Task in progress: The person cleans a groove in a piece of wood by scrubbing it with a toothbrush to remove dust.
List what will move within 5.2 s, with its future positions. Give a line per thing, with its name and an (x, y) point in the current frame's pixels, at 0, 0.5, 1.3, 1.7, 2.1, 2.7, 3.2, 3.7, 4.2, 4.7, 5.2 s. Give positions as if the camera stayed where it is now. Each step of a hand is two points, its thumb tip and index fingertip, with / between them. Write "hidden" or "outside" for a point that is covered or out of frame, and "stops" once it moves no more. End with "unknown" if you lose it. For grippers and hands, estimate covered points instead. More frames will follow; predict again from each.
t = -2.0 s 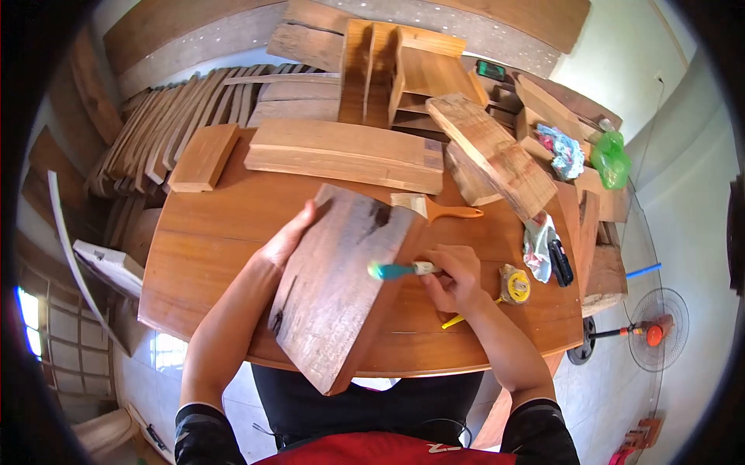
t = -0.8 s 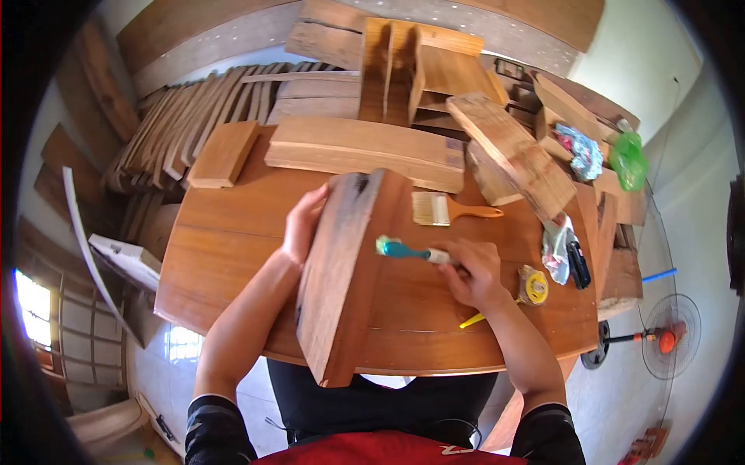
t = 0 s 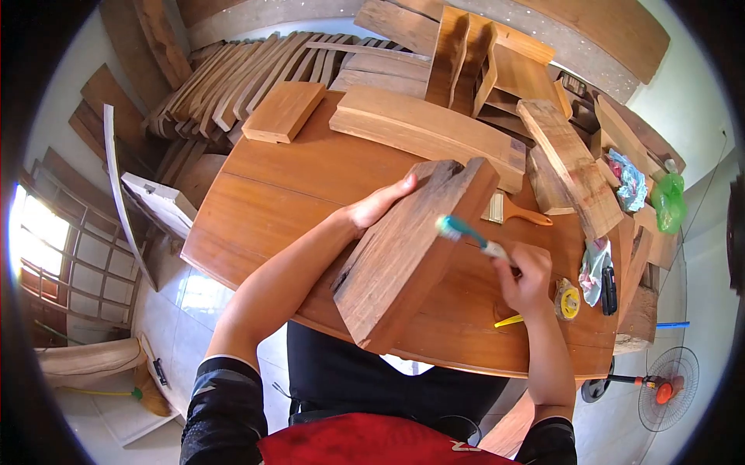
dark wooden block with grooves: (410, 250) (407, 231) (413, 233) (414, 233) (403, 233) (401, 231) (403, 236) (403, 248) (409, 256) (406, 262) (376, 250)
teal and white toothbrush: (484, 244) (419, 323) (442, 288) (401, 334) (410, 327) (414, 309) (458, 250) (458, 247) (469, 252) (490, 226) (504, 220)
left hand: (409, 166)/(438, 186) (379, 134)/(431, 155) (386, 142)/(430, 164) (388, 144)/(428, 169) (386, 141)/(435, 167) (400, 150)/(434, 174) (402, 149)/(435, 171) (410, 158)/(436, 179) (421, 168)/(438, 178) (423, 173)/(433, 187) (399, 172)/(426, 190)
right hand: (485, 264)/(495, 257) (448, 308)/(436, 283) (446, 296)/(445, 269) (429, 329)/(424, 304) (443, 314)/(453, 291) (441, 307)/(453, 288) (469, 273)/(487, 278) (474, 260)/(487, 259) (486, 262)/(493, 261) (499, 245)/(510, 256) (508, 241)/(516, 254)

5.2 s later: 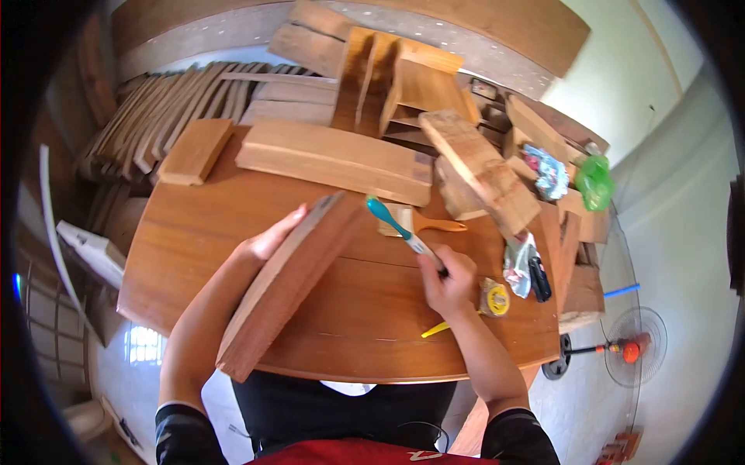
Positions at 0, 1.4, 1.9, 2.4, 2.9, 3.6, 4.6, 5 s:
dark wooden block with grooves: (291, 282) (305, 294) (303, 292) (309, 292) (301, 293) (314, 276) (311, 253) (316, 256)
teal and white toothbrush: (407, 236) (370, 281) (407, 241) (373, 299) (410, 246) (368, 299) (356, 312) (384, 277)
left hand: (301, 203)/(332, 216) (314, 213)/(340, 217) (313, 214)/(340, 217) (317, 214)/(338, 216) (316, 215)/(340, 216) (310, 196)/(338, 198) (289, 185)/(315, 190) (291, 185)/(312, 184)
right hand: (413, 255)/(425, 266) (389, 280)/(415, 290) (411, 262)/(427, 267) (385, 295)/(404, 292) (416, 264)/(437, 271) (379, 300)/(397, 298) (376, 312)/(383, 305) (396, 284)/(394, 268)

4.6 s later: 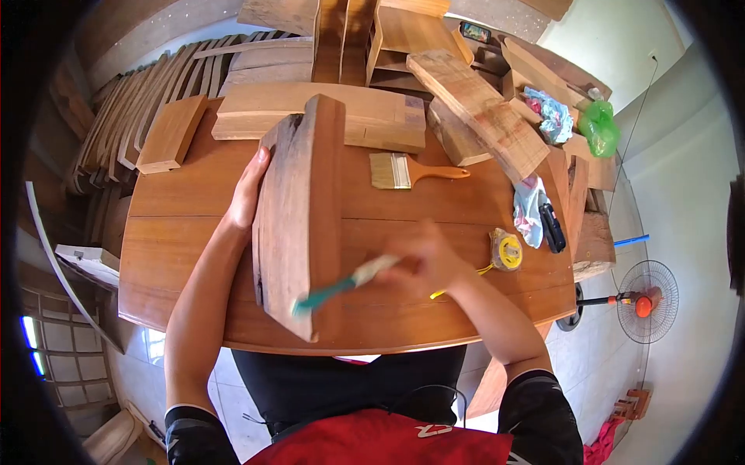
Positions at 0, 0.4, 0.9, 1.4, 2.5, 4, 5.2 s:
dark wooden block with grooves: (299, 219) (305, 221) (303, 218) (293, 218) (307, 217) (302, 216) (291, 255)
teal and white toothbrush: (353, 279) (381, 237) (371, 275) (352, 297) (364, 271) (370, 237) (370, 229)
left hand: (263, 148)/(296, 149) (266, 148)/(292, 143) (265, 146)/(295, 143) (262, 147)/(297, 148) (273, 145)/(295, 140) (269, 146)/(295, 145) (277, 176)/(317, 160)
right hand: (374, 278)/(382, 268) (394, 243)/(391, 225) (383, 267)/(375, 238) (374, 286)/(367, 257) (381, 257)/(382, 230) (384, 244)/(383, 223) (383, 252)/(395, 252)

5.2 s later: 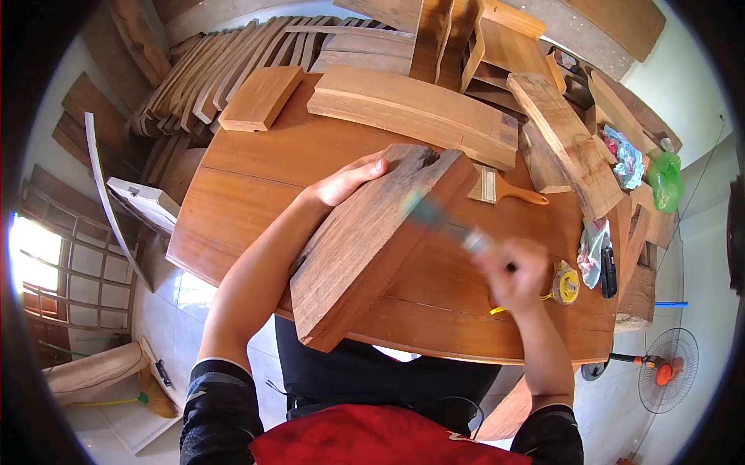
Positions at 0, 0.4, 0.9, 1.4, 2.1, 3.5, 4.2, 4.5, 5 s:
teal and white toothbrush: (461, 235) (437, 261) (433, 264) (494, 200) (449, 234) (474, 214) (416, 279) (417, 284) (480, 211)
left hand: (384, 163)/(415, 156) (381, 164)/(411, 154) (377, 162)/(405, 155) (371, 159)/(400, 154) (375, 158)/(405, 154) (378, 158)/(409, 154) stops
right hand: (470, 259)/(478, 262) (464, 260)/(473, 258) (470, 263)/(477, 257) (487, 239)/(499, 241) (465, 258)/(489, 267) (474, 239)/(478, 228) (449, 274)/(446, 268) (449, 279)/(445, 268) (471, 246)/(471, 248)

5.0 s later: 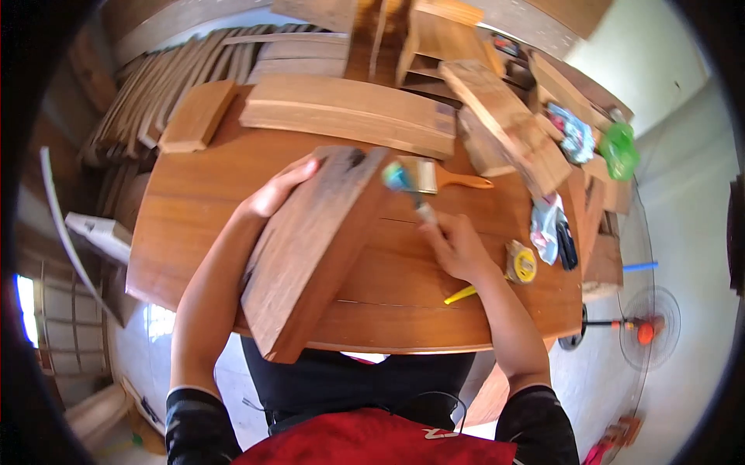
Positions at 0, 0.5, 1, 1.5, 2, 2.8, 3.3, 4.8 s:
dark wooden block with grooves: (317, 248) (325, 247) (332, 243) (331, 232) (336, 242) (342, 253) stops
teal and white toothbrush: (418, 202) (377, 283) (432, 204) (416, 185) (395, 218) (387, 243) (359, 300) (391, 239)
left hand: (314, 160)/(342, 158) (320, 159)/(345, 157) (320, 152)/(330, 143) (330, 153)/(320, 144) (338, 169)/(314, 152) (336, 170)/(334, 163) stops
right hand: (413, 239)/(414, 241) (386, 283)/(399, 277) (421, 233)/(439, 237) (433, 213)/(447, 212) (428, 228)/(415, 210) (414, 249)/(403, 235) (394, 293)/(381, 284) (416, 247)/(407, 233)

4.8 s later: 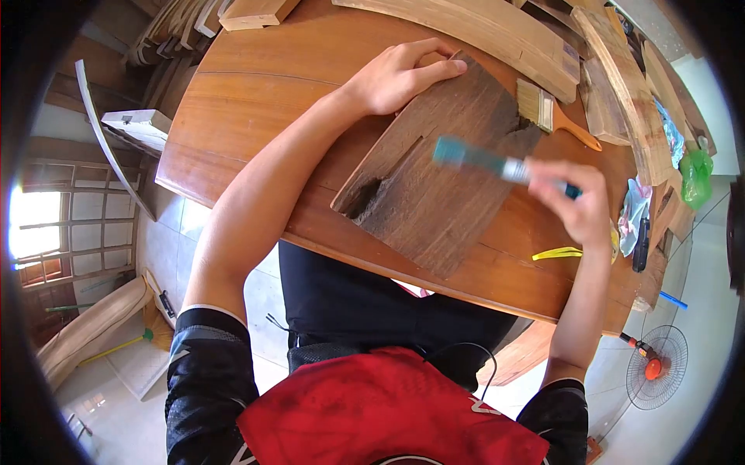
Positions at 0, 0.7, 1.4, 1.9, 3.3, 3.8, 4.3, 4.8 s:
teal and white toothbrush: (505, 167) (482, 207) (503, 214) (465, 206) (448, 183) (441, 203) (466, 158) (518, 114)
left hand: (462, 68)/(450, 61) (462, 65)/(451, 59) (458, 65)/(448, 58) (458, 63)/(448, 58) (456, 63)/(448, 60) (446, 48)/(448, 54) (449, 53)/(443, 56) (459, 52)/(452, 65)
right hand: (531, 186)/(526, 166) (519, 219)/(508, 202) (533, 222)/(523, 202) (503, 225)/(492, 203) (485, 201)/(481, 174) (497, 191)/(493, 168) (495, 184)/(494, 158) (529, 152)/(535, 125)

